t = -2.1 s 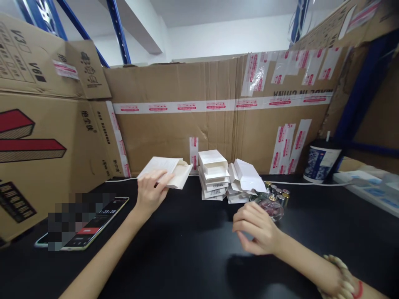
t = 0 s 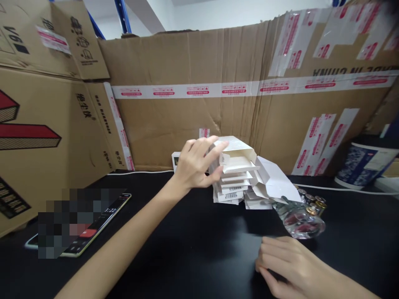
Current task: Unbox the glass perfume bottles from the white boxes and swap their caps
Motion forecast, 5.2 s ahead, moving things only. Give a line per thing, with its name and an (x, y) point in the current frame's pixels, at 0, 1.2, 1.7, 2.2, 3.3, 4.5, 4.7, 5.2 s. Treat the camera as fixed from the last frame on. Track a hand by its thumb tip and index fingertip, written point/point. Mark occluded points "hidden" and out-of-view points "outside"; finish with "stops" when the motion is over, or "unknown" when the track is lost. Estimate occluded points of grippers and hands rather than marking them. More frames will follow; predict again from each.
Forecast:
white perfume box with picture: (177, 161) (184, 164) (181, 165) (181, 166) (182, 167) (197, 221) (195, 217) (216, 227)
left hand: (222, 165)/(223, 143) (187, 164)/(182, 154) (182, 162)/(181, 158) (183, 165)/(181, 158) (189, 170)/(183, 164) (214, 219)/(213, 188) (206, 207)/(205, 182) (235, 265)/(222, 201)

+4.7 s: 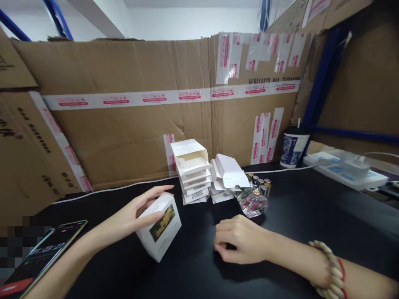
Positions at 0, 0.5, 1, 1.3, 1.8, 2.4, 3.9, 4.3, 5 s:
white perfume box with picture: (160, 227) (181, 231) (190, 228) (192, 236) (191, 233) (193, 233) (183, 233) stops
left hand: (166, 213)/(170, 189) (195, 260)/(187, 203) (201, 252)/(197, 204) (200, 253)/(199, 214) (203, 250)/(200, 218) (204, 250)/(201, 219) (198, 265)/(199, 259) (198, 267)/(198, 260) (198, 268)/(201, 258)
right hand: (219, 248)/(225, 251) (216, 251)/(208, 240) (215, 259)/(206, 204) (215, 269)/(203, 213) (213, 259)/(207, 211) (218, 257)/(211, 214) (218, 237)/(206, 226) (219, 231)/(209, 219) (219, 245)/(206, 238)

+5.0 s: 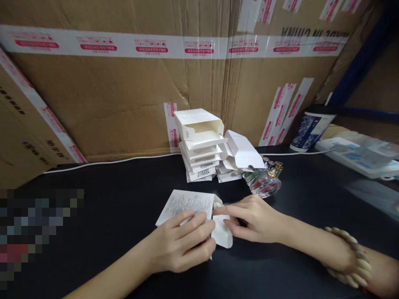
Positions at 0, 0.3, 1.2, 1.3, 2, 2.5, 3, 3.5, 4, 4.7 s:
white perfume box with picture: (190, 212) (191, 213) (199, 224) (200, 225) (179, 215) (179, 208) (183, 207) (175, 202) (174, 202) (153, 197)
green-patterned glass perfume bottle: hidden hidden hidden hidden (205, 219) (215, 222) (234, 219) (240, 219) (229, 207) (227, 211)
gold perfume cap: hidden hidden hidden hidden (230, 221) (242, 221) (257, 211) (245, 200) (232, 191) (232, 191)
left hand: (206, 246)/(209, 237) (206, 233)/(210, 220) (209, 241)/(205, 204) (209, 244)/(204, 204) (185, 233)/(188, 194) (182, 226)/(185, 192) (184, 223)/(187, 187) (195, 228)/(205, 211) (196, 227)/(202, 220) (196, 231)/(197, 226)
right hand: (227, 224)/(213, 217) (226, 219)/(232, 223) (213, 237)/(208, 223) (212, 234)/(208, 225) (233, 231)/(231, 220) (244, 229)/(242, 219) (254, 214)/(259, 208) (249, 203)/(241, 197) (229, 207)/(225, 182) (229, 209)/(215, 199)

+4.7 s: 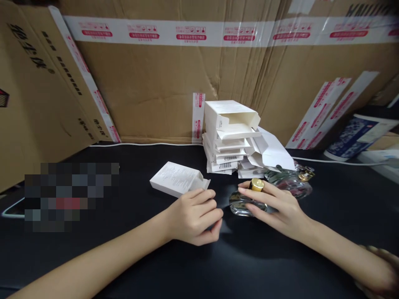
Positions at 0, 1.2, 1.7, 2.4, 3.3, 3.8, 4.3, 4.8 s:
gold perfume cap: (257, 186) (261, 200) (265, 190) (318, 153) (313, 155) (312, 156) (319, 157) (312, 163)
left hand: (217, 216)/(218, 212) (215, 217)/(210, 214) stops
right hand: (250, 203)/(239, 191) (255, 201)/(252, 188) (252, 200)/(248, 182) (294, 161)/(295, 144) (303, 158)/(299, 151) (307, 150)/(301, 153) (308, 160)/(313, 158) (301, 162)/(301, 164)

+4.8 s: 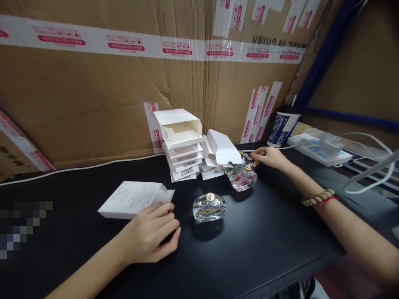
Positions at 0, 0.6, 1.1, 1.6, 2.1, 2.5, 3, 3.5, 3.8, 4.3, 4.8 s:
white perfume box with picture: (134, 200) (134, 200) (134, 200) (134, 200) (134, 200) (136, 202) (136, 200) (135, 201) (136, 200) (154, 208) (166, 216)
green-patterned glass perfume bottle: (209, 208) (209, 208) (222, 207) (233, 207) (249, 198) (252, 192) (251, 186) stops
gold perfume cap: (259, 154) (256, 155) (255, 158) (253, 162) stops
left hand: (178, 224)/(176, 227) (183, 228)/(194, 215) (190, 240)/(207, 214) (187, 229)/(201, 211) (185, 222)/(197, 208) (160, 193)/(162, 180) (165, 196)/(167, 185) (167, 197)/(169, 186) (168, 197)/(169, 188) (177, 213)/(185, 198) (181, 235)/(199, 212)
right hand: (251, 155)/(253, 156) (253, 148)/(253, 152) (243, 171)/(238, 166) (237, 201)/(235, 205) (229, 188)/(248, 192) (236, 181)/(247, 185) (260, 178)/(249, 179) (251, 162)/(242, 164) (247, 157)/(240, 161) (246, 177)/(246, 183) (213, 234)/(200, 221)

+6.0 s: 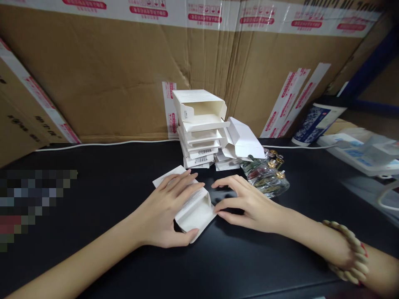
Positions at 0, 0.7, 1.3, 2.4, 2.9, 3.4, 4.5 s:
white perfume box with picture: (183, 200) (184, 203) (190, 213) (174, 201) (174, 209) (181, 212) (185, 210)
white cardboard box insert: (196, 213) (198, 215) (200, 228) (209, 213) (254, 201) (308, 98) (250, 136)
left hand: (195, 227)/(203, 186) (183, 229)/(209, 195) (176, 241)/(218, 214) (188, 234)/(195, 179) (188, 233)/(199, 192) (191, 242)/(205, 203) (189, 251)/(198, 188)
right hand: (222, 215)/(216, 212) (220, 214)/(212, 207) (223, 239)/(215, 220) (251, 193)/(235, 199) (282, 160)/(279, 160) (341, 116)/(330, 124) (290, 145)/(281, 142)

